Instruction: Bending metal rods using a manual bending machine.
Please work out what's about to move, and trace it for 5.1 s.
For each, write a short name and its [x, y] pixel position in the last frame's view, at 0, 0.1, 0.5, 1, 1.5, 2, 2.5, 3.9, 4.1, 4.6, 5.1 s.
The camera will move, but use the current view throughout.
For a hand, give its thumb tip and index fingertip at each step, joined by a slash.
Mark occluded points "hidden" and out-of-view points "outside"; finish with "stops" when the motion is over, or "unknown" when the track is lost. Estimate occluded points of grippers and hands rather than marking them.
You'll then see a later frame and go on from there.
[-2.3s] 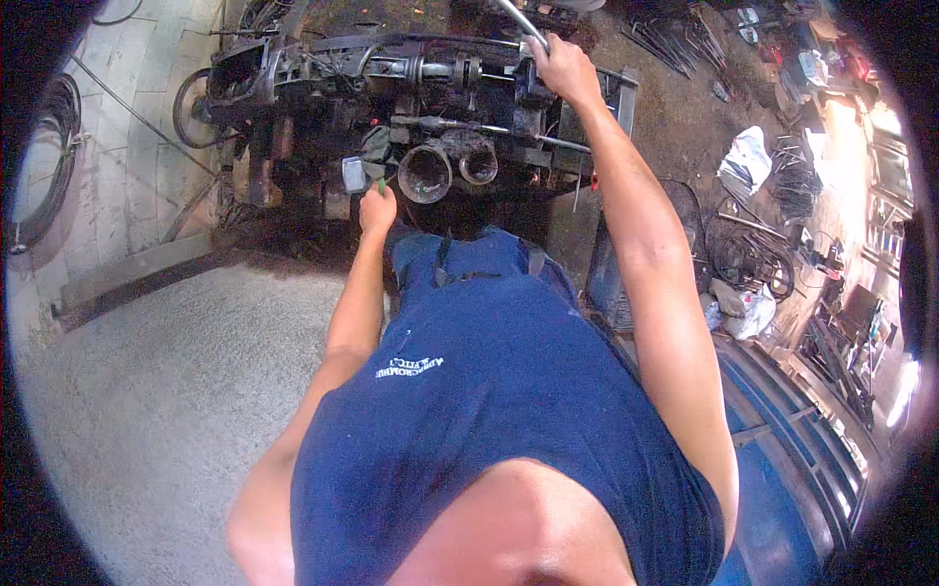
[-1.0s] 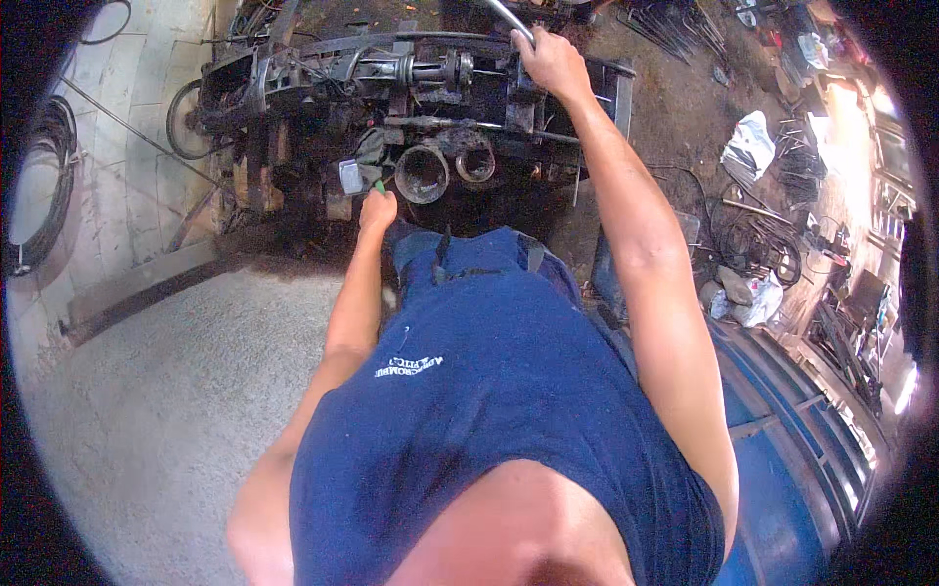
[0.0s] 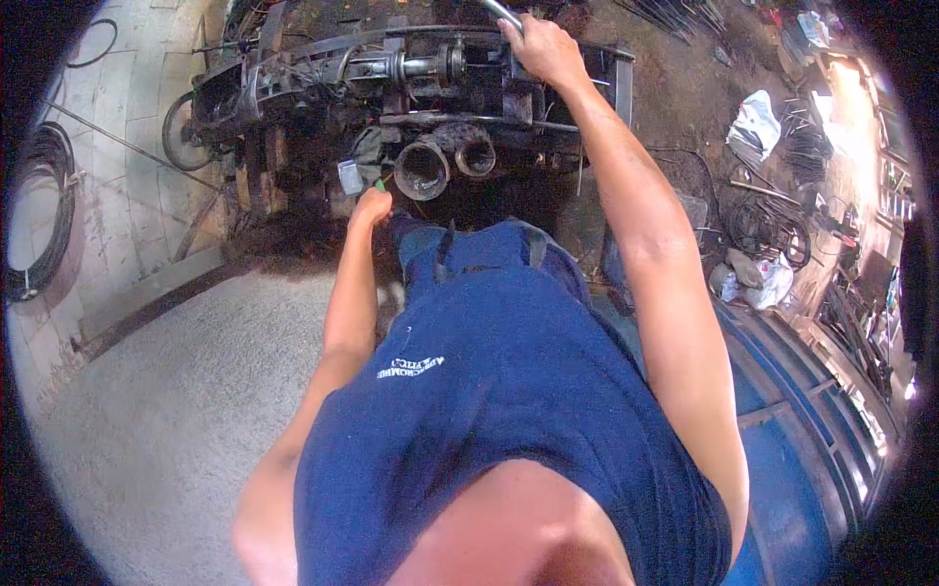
long steel lever bar: [525, 29] [528, 32] [521, 32] [523, 35] [560, 60] stops
thin metal rod: [580, 174] [580, 174] [580, 174] [580, 174] [580, 174] [573, 154] [584, 186] [234, 100] [251, 89] [243, 85] [254, 87]
spoked pulley wheel: [191, 130] [191, 130] [191, 130] [191, 130] [191, 130] [191, 130] [191, 130] [188, 132] [199, 122] [218, 123] [204, 128]
left hand: [386, 200]/[386, 213] [388, 200]/[388, 212] [394, 204]/[391, 215] [402, 209]/[394, 221] [402, 204]/[391, 210] [389, 209]/[380, 206] [341, 175]/[338, 170] [181, 131]/[189, 132] [184, 113]/[196, 118] [203, 91]/[199, 102] [188, 107]/[191, 111]
right hand: [502, 25]/[522, 30] [502, 26]/[522, 32] [507, 24]/[529, 35] [503, 23]/[524, 32] [525, 170]/[531, 160] [567, 174]/[573, 169] [572, 215]/[565, 219] [260, 110]/[276, 118] [262, 86]/[293, 82] [254, 62]/[274, 53] [270, 82]/[296, 72]

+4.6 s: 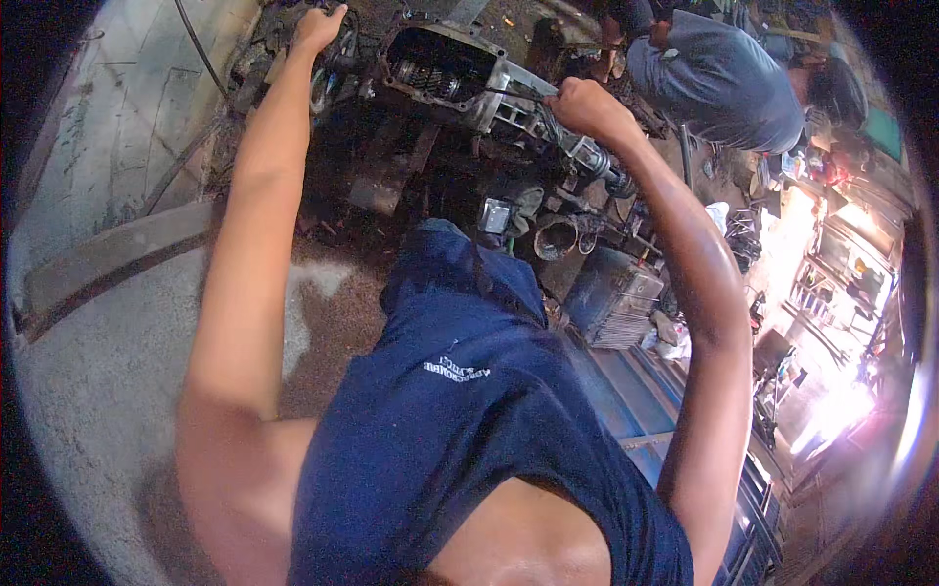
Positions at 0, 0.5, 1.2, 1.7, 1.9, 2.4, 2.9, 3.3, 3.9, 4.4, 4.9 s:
long steel lever bar: [685, 161] [685, 161] [685, 161] [685, 161] [685, 161] [685, 161] [690, 233] [683, 218] stops
green-handled control lever: [513, 241] [513, 241] [513, 241] [513, 241] [513, 241] [491, 233] [494, 231] [506, 230] stops
thin metal rod: [511, 94] [507, 100] [516, 107] [614, 268] [619, 282] [641, 255] hidden hidden hidden hidden hidden
spoked pulley wheel: [335, 59] [337, 61] [317, 66] [325, 52] stops
left hand: [343, 8]/[313, 15] [337, 22]/[318, 24] [326, 23]/[307, 25] [490, 165]/[484, 151] [496, 222]/[490, 218] [490, 233]/[479, 229] [483, 222]/[490, 230] [495, 214]/[506, 220] stops
right hand: [559, 99]/[562, 97] [544, 121]/[562, 129] [548, 129]/[561, 140] [607, 306]/[600, 314] [607, 312]/[600, 312] [633, 254]/[633, 252] [678, 232]/[687, 223] [678, 198]/[676, 195] stops

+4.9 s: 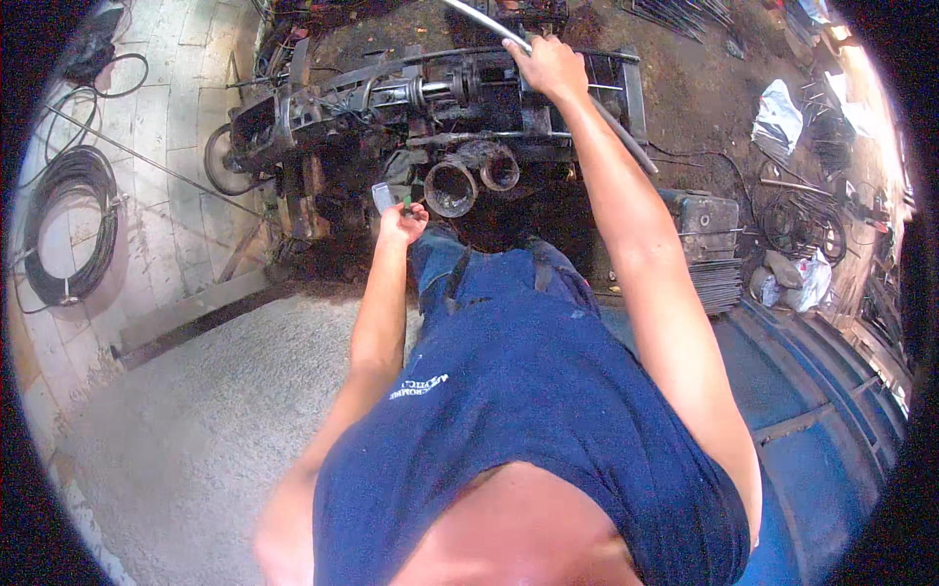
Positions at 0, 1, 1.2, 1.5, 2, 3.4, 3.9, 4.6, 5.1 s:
long steel lever bar: [540, 57] [551, 60] [548, 58] [552, 59] [552, 60] [562, 61] stops
right hand: [507, 45]/[536, 50] [517, 46]/[544, 52] [513, 46]/[541, 51] [518, 46]/[545, 54] [517, 46]/[546, 54] [528, 46]/[553, 55] stops

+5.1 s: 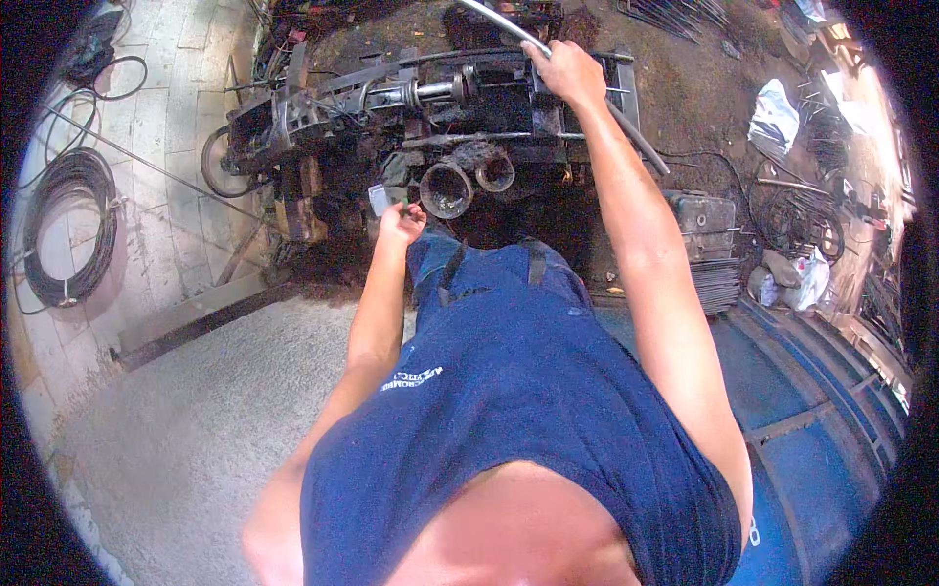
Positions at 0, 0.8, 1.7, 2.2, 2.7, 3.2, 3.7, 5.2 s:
long steel lever bar: [560, 63] [564, 63] [568, 62] [572, 62] [573, 64] stops
right hand: [527, 47]/[553, 58] [530, 48]/[557, 57] [534, 47]/[563, 58] [537, 47]/[565, 61] [537, 46]/[567, 63] [537, 47]/[568, 67] [542, 47]/[571, 68] [545, 47]/[576, 64]

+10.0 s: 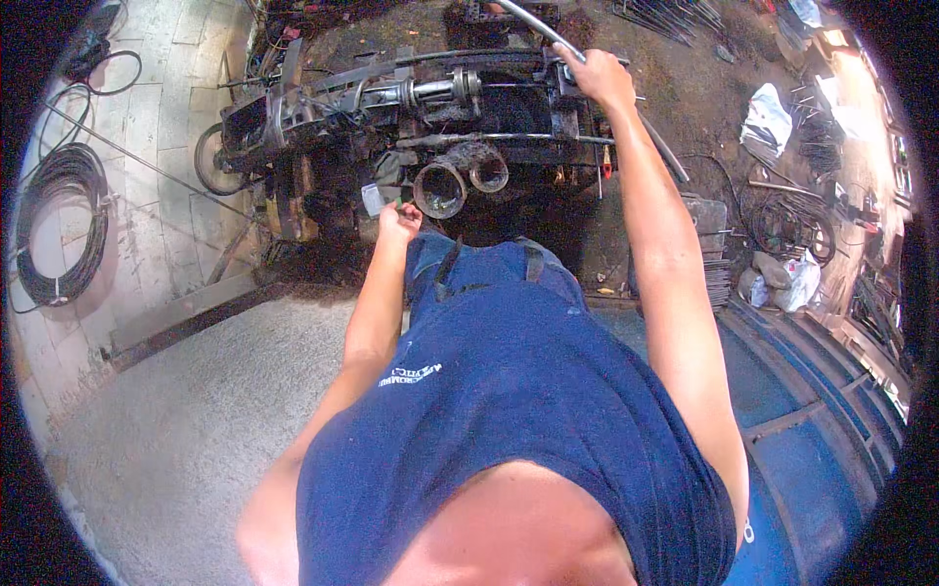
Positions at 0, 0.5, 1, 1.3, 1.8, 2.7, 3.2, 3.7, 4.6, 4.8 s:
long steel lever bar: [591, 67] [591, 67] [590, 67] [592, 69] [593, 69] [593, 68] [608, 72] [609, 72] [617, 69] [625, 82]
left hand: [393, 201]/[401, 204] [395, 202]/[402, 204] [394, 201]/[401, 205] [394, 201]/[401, 204] [394, 201]/[401, 205] [394, 201]/[401, 205] [394, 200]/[399, 205] [419, 225]/[421, 232] [374, 216]/[365, 210] [412, 154]/[404, 144]
right hand: [556, 50]/[587, 69] [555, 49]/[586, 71] [556, 50]/[586, 70] [556, 49]/[587, 71] [556, 49]/[586, 72] [557, 50]/[588, 71] [573, 50]/[600, 72] [578, 56]/[596, 48] [599, 71]/[609, 46] [624, 99]/[638, 77]

